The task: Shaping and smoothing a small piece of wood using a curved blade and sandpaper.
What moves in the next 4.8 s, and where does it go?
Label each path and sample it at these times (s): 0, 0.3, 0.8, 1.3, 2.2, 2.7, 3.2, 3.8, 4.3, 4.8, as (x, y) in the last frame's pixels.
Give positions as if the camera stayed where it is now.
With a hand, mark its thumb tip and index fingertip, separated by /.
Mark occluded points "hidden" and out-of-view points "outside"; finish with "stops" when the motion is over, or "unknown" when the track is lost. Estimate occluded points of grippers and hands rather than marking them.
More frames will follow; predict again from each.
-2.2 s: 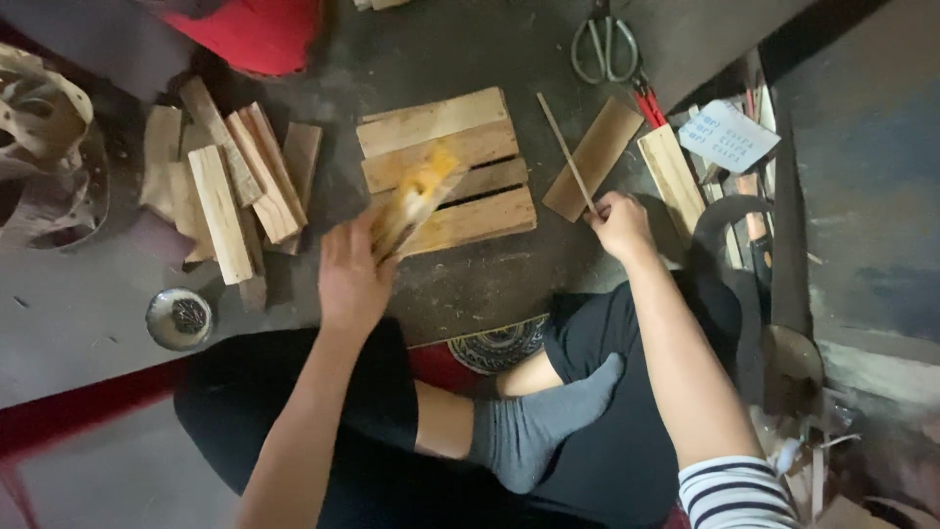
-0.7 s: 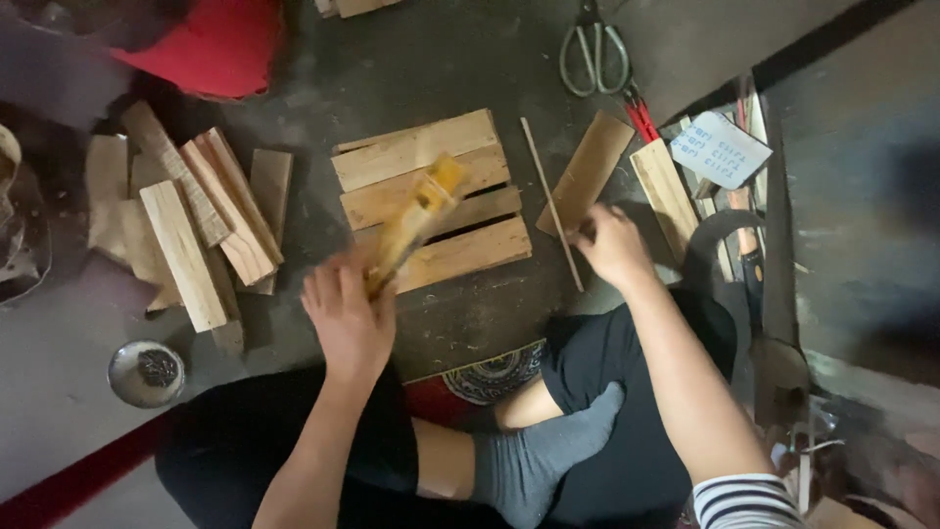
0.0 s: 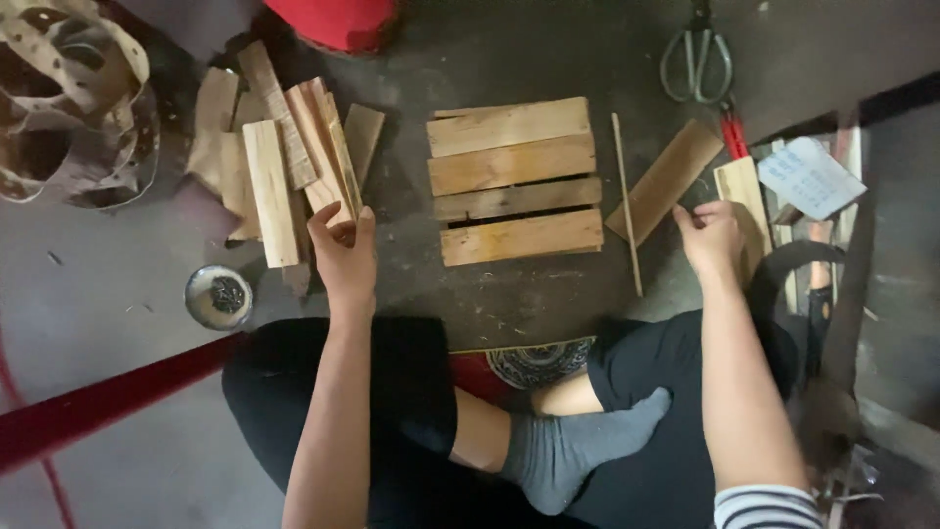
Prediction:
yellow-stained wood piece with holes: (338, 162) (421, 174) (491, 216) (552, 290) (561, 384) (677, 312) (704, 205) (583, 189) (569, 177) (556, 202)
maroon sandpaper with printed white back: (811, 179) (811, 179) (835, 178) (583, 331) (537, 343) (650, 304) (666, 212) (562, 205) (553, 196) (537, 222)
left hand: (365, 214)/(340, 209) (437, 230)/(396, 212) (482, 275)/(452, 234) (559, 360)/(524, 319) (549, 505)/(520, 466) outside outside (289, 452)/(305, 426) unknown
right hand: (679, 211)/(697, 214) (702, 209)/(722, 212) (833, 215)/(843, 213) (606, 301)/(594, 282) (557, 325)/(561, 326) (706, 319)/(687, 272) (738, 193)/(712, 169) (604, 190)/(565, 142) (584, 168)/(566, 158) (563, 191)/(558, 184)

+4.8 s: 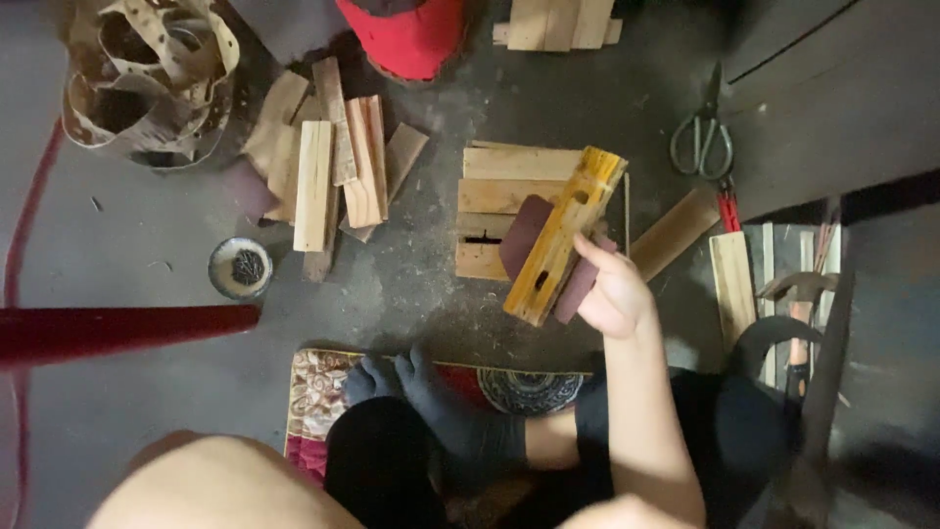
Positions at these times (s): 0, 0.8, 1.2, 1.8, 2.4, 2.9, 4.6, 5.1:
yellow-stained wood piece with holes: (564, 237) (528, 246) (531, 277) (538, 282) (553, 294) (541, 283) (491, 285) (473, 292)
maroon sandpaper with printed white back: (545, 253) (566, 281) (601, 263) (570, 301) (573, 302) (570, 315) (517, 358) (510, 368)
left hand: outside/(862, 337) (504, 307)/(500, 277) (496, 318)/(521, 281) (523, 333)/(522, 279) (522, 344)/(537, 313) (508, 334)/(521, 302) (459, 322)/(483, 291) (447, 317)/(470, 291)
right hand: (571, 227)/(568, 221) (598, 265)/(589, 226) (604, 276)/(616, 230) (577, 276)/(578, 256) (605, 262)/(593, 282) (593, 271)/(583, 277) (770, 480)/outside (534, 371)/(545, 365)

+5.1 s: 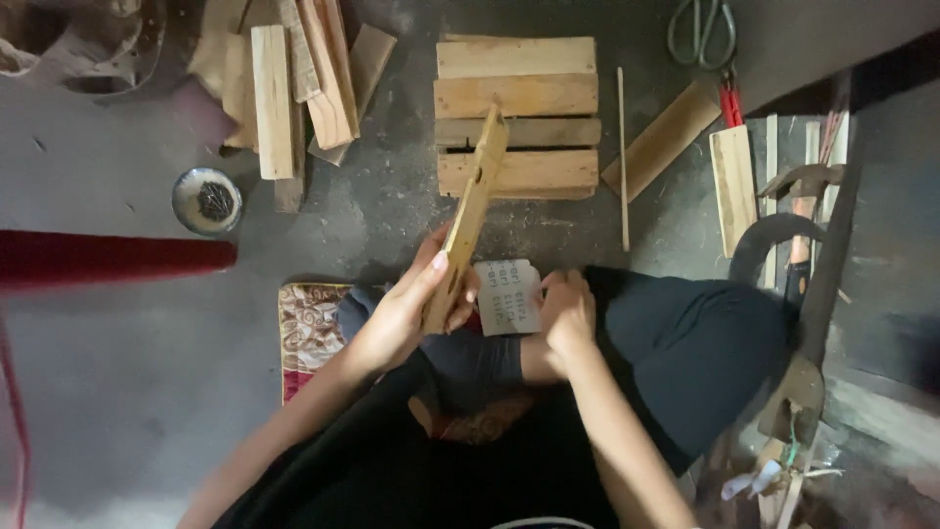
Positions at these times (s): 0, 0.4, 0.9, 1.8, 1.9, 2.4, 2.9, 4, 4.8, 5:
yellow-stained wood piece with holes: (467, 220) (474, 224) (540, 191) (541, 239) (519, 236) (524, 239) (523, 229) (543, 239) (535, 223) (506, 215)
maroon sandpaper with printed white back: (510, 297) (579, 234) (594, 183) (587, 216) (589, 221) (575, 216) (557, 219) (567, 221) (577, 242) (600, 220)
left hand: (439, 251)/(463, 219) (439, 243)/(471, 223) (519, 254)/(504, 196) (541, 297)/(505, 264) (532, 288)/(509, 260) (520, 283)/(503, 265) (502, 287)/(504, 234) (499, 292)/(552, 235) (488, 276)/(537, 226) (478, 298)/(483, 199)
right hand: (534, 298)/(545, 291) (622, 235)/(632, 230) (619, 126)/(576, 139) (635, 221)/(600, 185) (615, 232)/(602, 201) (580, 227)/(554, 250) (562, 180)/(536, 182) (624, 232)/(591, 193) (627, 229)/(597, 172) (651, 225)/(620, 188)

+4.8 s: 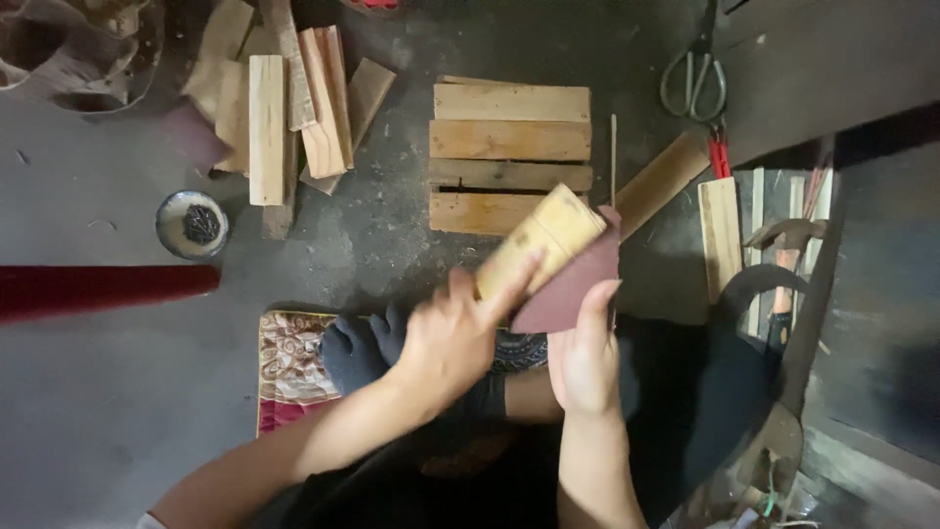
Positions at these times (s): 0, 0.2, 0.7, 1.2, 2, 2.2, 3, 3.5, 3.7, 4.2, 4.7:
yellow-stained wood piece with holes: (532, 251) (503, 243) (514, 273) (543, 265) (532, 274) (501, 253) (548, 271) (541, 275) (523, 258) (534, 269) (533, 265)
maroon sandpaper with printed white back: (573, 276) (595, 253) (582, 257) (560, 256) (561, 267) (578, 270) (565, 270) (558, 271) (559, 292) (565, 289) (568, 287)
left hand: (484, 301)/(533, 255) (473, 323)/(481, 227) (495, 362)/(516, 240) (523, 343)/(511, 246) (509, 322)/(508, 294) (478, 294)/(479, 265) (507, 321)/(526, 263) (523, 324)/(539, 269) (513, 300)/(523, 247) (521, 319)/(535, 269) (514, 306)/(540, 269)
right hand: (622, 266)/(594, 206) (645, 260)/(615, 220) (632, 262)/(604, 220) (566, 271)/(577, 237) (583, 240)/(570, 242) (608, 292)/(587, 261) (589, 268)/(571, 238) (617, 271)/(572, 241) (612, 272)/(566, 240) (624, 275)/(578, 246) (617, 257)/(570, 235)

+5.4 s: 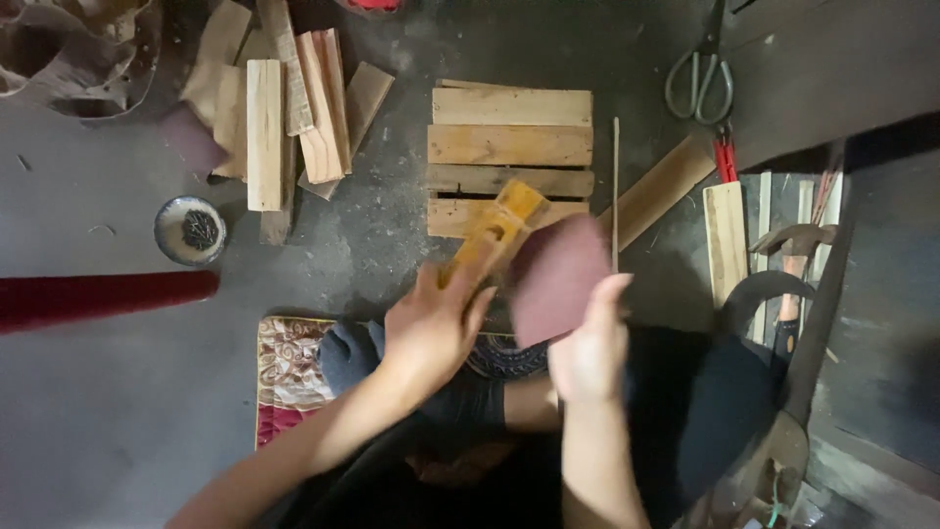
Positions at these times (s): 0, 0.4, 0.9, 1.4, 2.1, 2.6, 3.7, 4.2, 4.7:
yellow-stained wood piece with holes: (489, 244) (511, 270) (528, 284) (528, 284) (511, 290) (488, 289) (462, 285) (463, 280) (472, 277)
maroon sandpaper with printed white back: (560, 278) (568, 288) (572, 297) (566, 294) (570, 289) (580, 250) (523, 271) (564, 250) (622, 225)
left hand: (488, 290)/(483, 257) (511, 318)/(492, 286) (521, 340)/(492, 293) (517, 339)/(488, 289) (510, 320)/(482, 295) (516, 321)/(474, 288) (489, 293)/(464, 284) (494, 295)/(459, 276) (502, 300)/(458, 270)
right hand: (620, 253)/(571, 257) (624, 270)/(572, 247) (629, 278)/(579, 245) (628, 282)/(578, 244) (593, 276)/(569, 247) (541, 240)/(584, 197) (577, 296)/(580, 257) (593, 259)/(587, 253) (632, 237)/(650, 236)

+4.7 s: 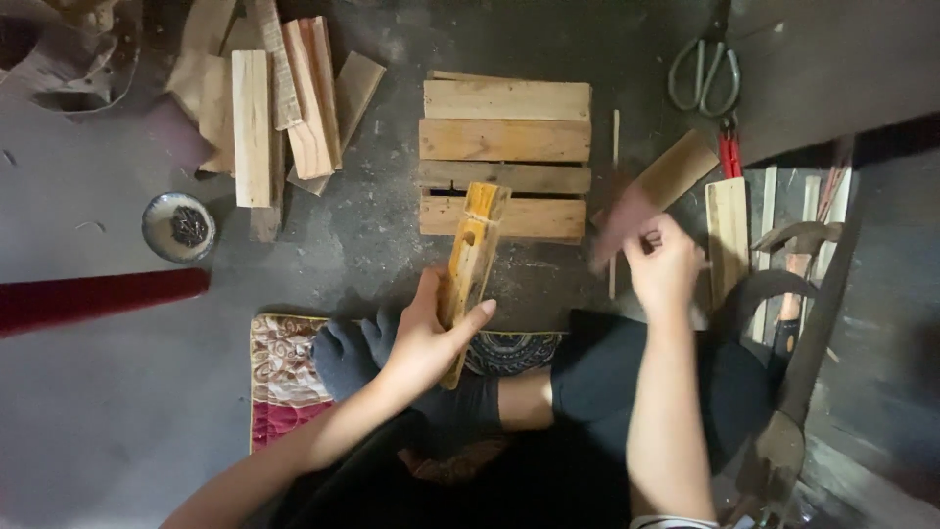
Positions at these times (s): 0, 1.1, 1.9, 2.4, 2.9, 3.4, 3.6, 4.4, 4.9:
yellow-stained wood piece with holes: (468, 278) (466, 279) (513, 285) (517, 287) (509, 288) (475, 275) (497, 300) (489, 305) (453, 303)
maroon sandpaper with printed white back: (623, 225) (565, 201) (556, 318) (573, 295) (543, 294) (591, 289) (585, 290) (531, 184) (551, 199)
left hand: (498, 301)/(455, 270) (493, 312)/(446, 277) (513, 344)/(478, 290) (506, 338)/(474, 295) (499, 329)/(470, 302) (483, 313)/(453, 288) (502, 322)/(479, 299) (490, 318)/(476, 297) (471, 322)/(451, 271)
right hand: (633, 237)/(650, 236) (588, 244)/(592, 206) (606, 288)/(568, 251) (599, 262)/(589, 224) (540, 287)/(526, 296) (601, 294)/(587, 326) (607, 295)/(586, 290) (525, 224)/(556, 172) (762, 325)/(777, 311)

